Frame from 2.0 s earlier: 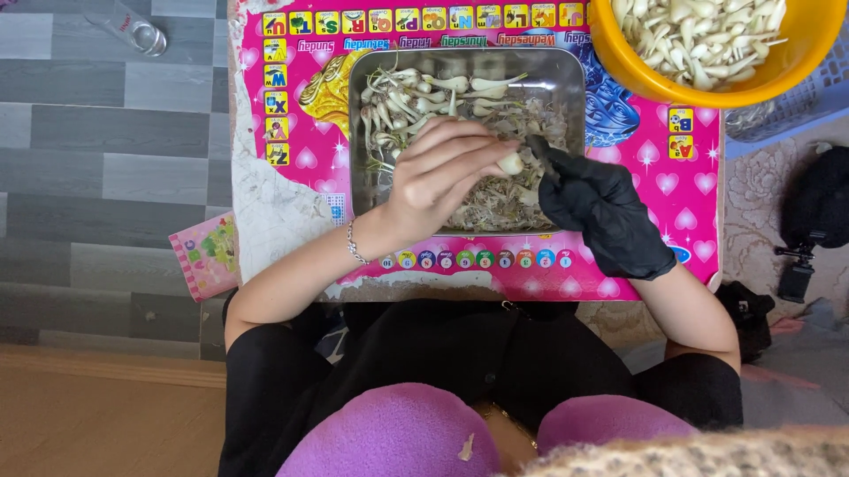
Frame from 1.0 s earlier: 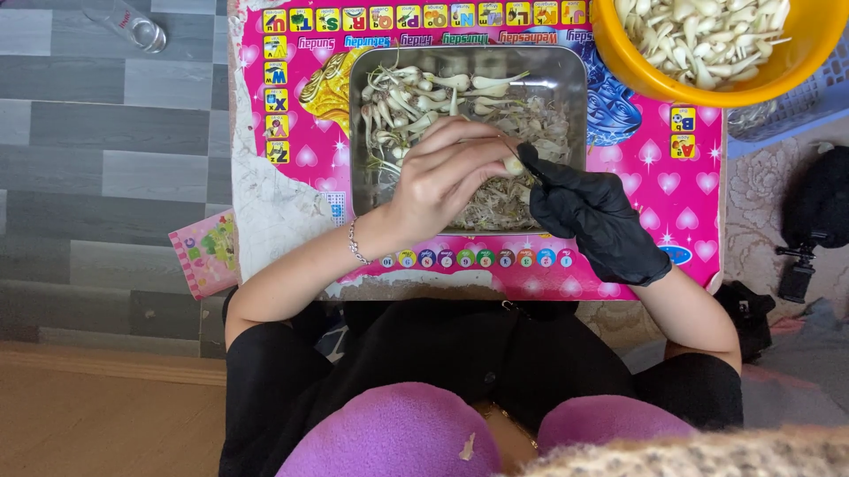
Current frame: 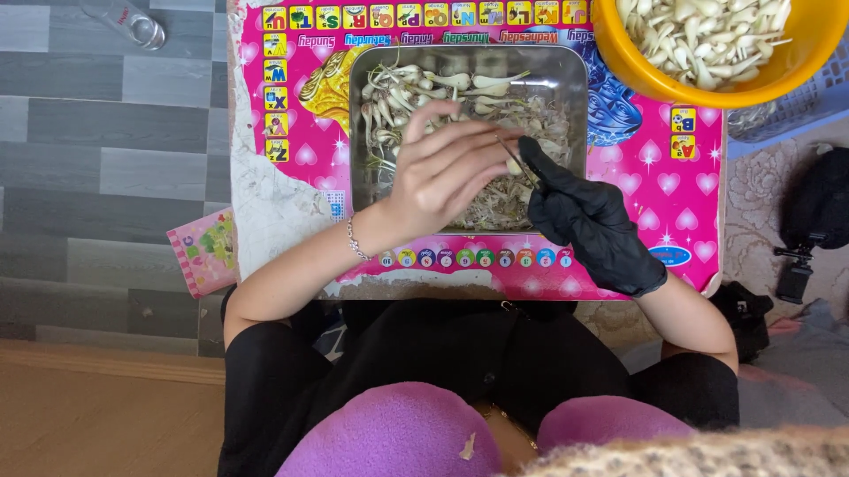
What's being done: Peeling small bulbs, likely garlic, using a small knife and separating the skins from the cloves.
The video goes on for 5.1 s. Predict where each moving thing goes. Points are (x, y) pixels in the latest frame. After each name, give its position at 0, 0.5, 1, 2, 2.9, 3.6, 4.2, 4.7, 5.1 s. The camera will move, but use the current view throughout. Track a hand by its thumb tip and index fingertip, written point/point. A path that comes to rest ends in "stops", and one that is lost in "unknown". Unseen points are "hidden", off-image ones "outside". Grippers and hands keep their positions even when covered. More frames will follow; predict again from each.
small knife with yellow handle: (532, 179) (529, 176) (531, 175) (540, 171) (539, 169) (524, 190) (541, 170) (574, 166) (720, 142)
plump white bulb: (515, 164) (512, 163) (511, 161) (509, 153) (510, 146) (508, 154) (509, 150) (520, 167) (786, 10)
left hand: (504, 165)/(512, 156) (488, 158)/(505, 152) (483, 155)/(507, 142) (495, 152)/(508, 137) (503, 157)/(518, 133) (510, 168)/(515, 151) (507, 163)/(519, 144) (515, 174)/(531, 152) (449, 96)/(452, 58)
right hand: (548, 199)/(529, 156) (544, 194)/(525, 157) (547, 196)/(527, 167) (557, 188)/(533, 153) (548, 189)/(536, 140) (537, 207)/(526, 161) (560, 188)/(542, 167) (524, 194)/(528, 178) (813, 40)/(776, 57)

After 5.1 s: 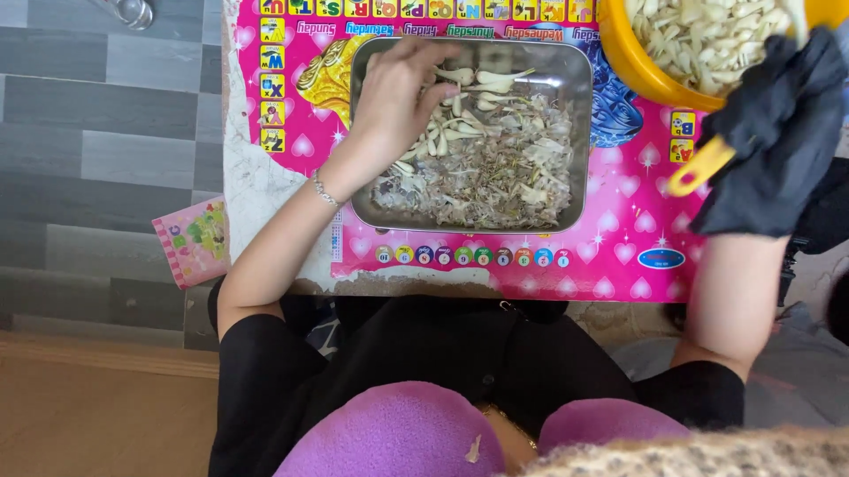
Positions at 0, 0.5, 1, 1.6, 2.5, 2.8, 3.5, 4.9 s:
small knife with yellow handle: (723, 146) (677, 94) (574, 119) (540, 180) (504, 162) (501, 159) (519, 147) (504, 197)
white bulb with long stem: (494, 77) (497, 81) (523, 105) (486, 172) (475, 183) (474, 186) hidden (475, 180)
left hand: (454, 90)/(459, 51) (481, 88)/(503, 77) (510, 115)/(517, 116) (514, 167)/(533, 161) (495, 173)/(504, 170) (493, 178)/(503, 168) (488, 167)/(502, 167) (494, 179)/(497, 139)
right hand: (820, 48)/(782, 63) (660, 84)/(654, 101) (581, 133)/(579, 70) (548, 205)/(543, 166) (513, 197)/(512, 167) (511, 192)/(506, 170) (531, 190)/(528, 160) (508, 211)/(511, 169)

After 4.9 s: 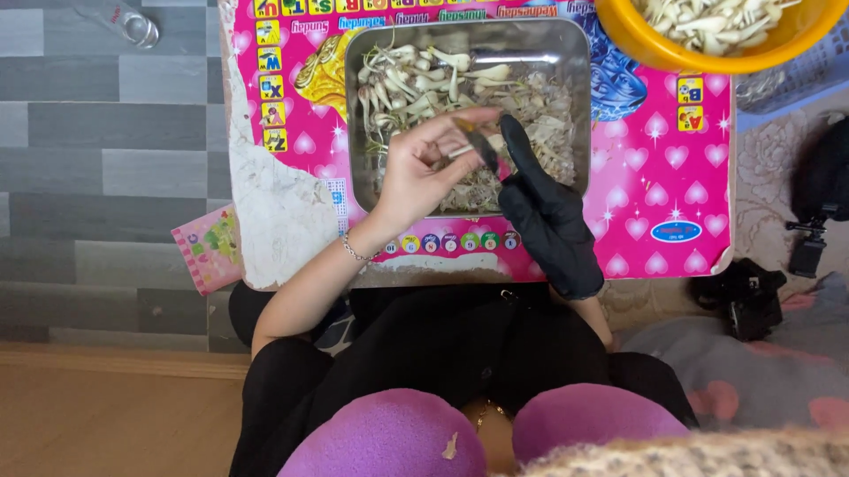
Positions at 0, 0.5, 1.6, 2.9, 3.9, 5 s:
white bulb with long stem: (464, 150) (462, 150) (464, 161) hidden (485, 160) hidden
left hand: (490, 154)/(489, 112) (487, 147)/(488, 142) (488, 154)/(489, 148) (479, 158)/(485, 168) (480, 158)/(492, 155) (480, 169)/(485, 182)
right hand: (505, 184)/(505, 141) (492, 177)/(497, 141) (504, 180)/(509, 134) (513, 188)/(508, 137) (519, 198)/(505, 153) (511, 207)/(504, 169)

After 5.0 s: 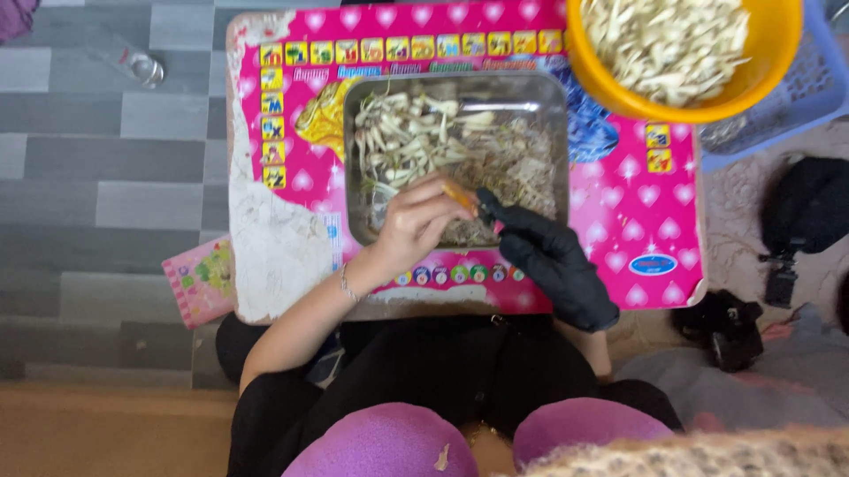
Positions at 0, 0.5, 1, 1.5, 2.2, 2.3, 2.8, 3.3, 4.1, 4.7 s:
white bulb with long stem: hidden hidden (482, 210) (468, 199) (466, 205) (466, 205) (465, 209) (472, 210) stops
left hand: (469, 208)/(474, 220) (477, 209)/(478, 214) (475, 207)/(485, 207) (455, 195)/(471, 207) (458, 201)/(479, 204) (458, 202)/(477, 208) (463, 203)/(466, 220) (467, 206)/(469, 216) (478, 203)/(475, 189) (475, 206)/(477, 194)
right hand: (499, 242)/(491, 207) (503, 231)/(497, 206) (514, 226)/(501, 203) (485, 229)/(472, 186) (500, 235)/(487, 202) (499, 236)/(483, 201) (495, 234)/(482, 204) (497, 230)/(490, 202) (505, 223)/(491, 198) (501, 230)/(489, 202)

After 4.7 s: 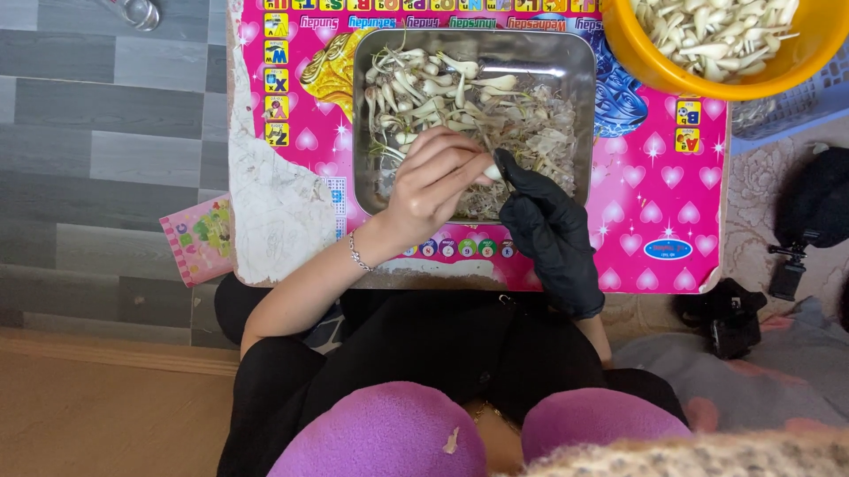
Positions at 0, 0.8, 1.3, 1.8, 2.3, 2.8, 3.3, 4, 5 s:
small knife with yellow handle: (507, 180) (523, 174) (501, 187) (502, 187) (499, 184) (504, 185) (521, 180) (494, 183) (498, 186)
left hand: (493, 175)/(498, 161) (486, 166)/(496, 155) (486, 166)/(497, 166) (486, 172)/(494, 180) (482, 171)/(494, 178) (491, 175)/(499, 176) (484, 170)/(498, 160) (489, 163)/(494, 142) (479, 174)/(492, 163)
right hand: (518, 202)/(507, 172) (530, 190)/(526, 149) (512, 204)/(512, 158) (508, 207)/(511, 169) (504, 205)/(505, 174) (511, 205)/(508, 176) (535, 178)/(518, 217) (513, 197)/(513, 155) (507, 204)/(506, 166)

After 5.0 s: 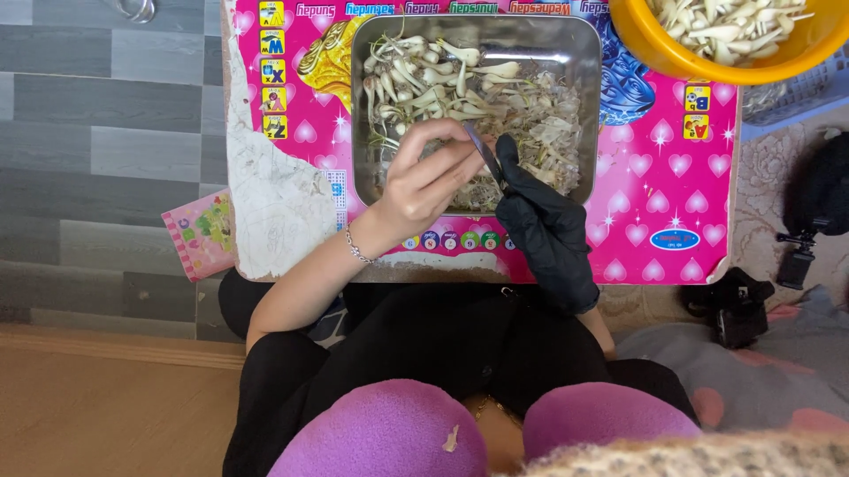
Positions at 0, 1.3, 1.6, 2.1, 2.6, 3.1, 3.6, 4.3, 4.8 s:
small knife with yellow handle: (499, 179) (514, 179) (535, 160) (512, 173) (524, 168) (508, 167) (505, 172) (518, 169) (501, 174)
white bulb with long stem: hidden (499, 172) (494, 158) (496, 157) (491, 142) (483, 158) (481, 159) stops
left hand: (480, 166)/(493, 155) (486, 170)/(504, 155) (493, 160)/(501, 142) (493, 161)/(504, 144) (483, 145)/(498, 115) (503, 167)/(510, 151) (495, 161)/(502, 149) (493, 158)/(499, 142) (487, 163)/(492, 152)
right hand: (508, 197)/(507, 158) (522, 189)/(515, 170) (543, 179)/(533, 142) (517, 192)/(517, 159) (520, 181)/(521, 147) (509, 186)/(514, 145) (507, 192)/(505, 156) (522, 195)/(539, 142) (498, 193)/(511, 146)

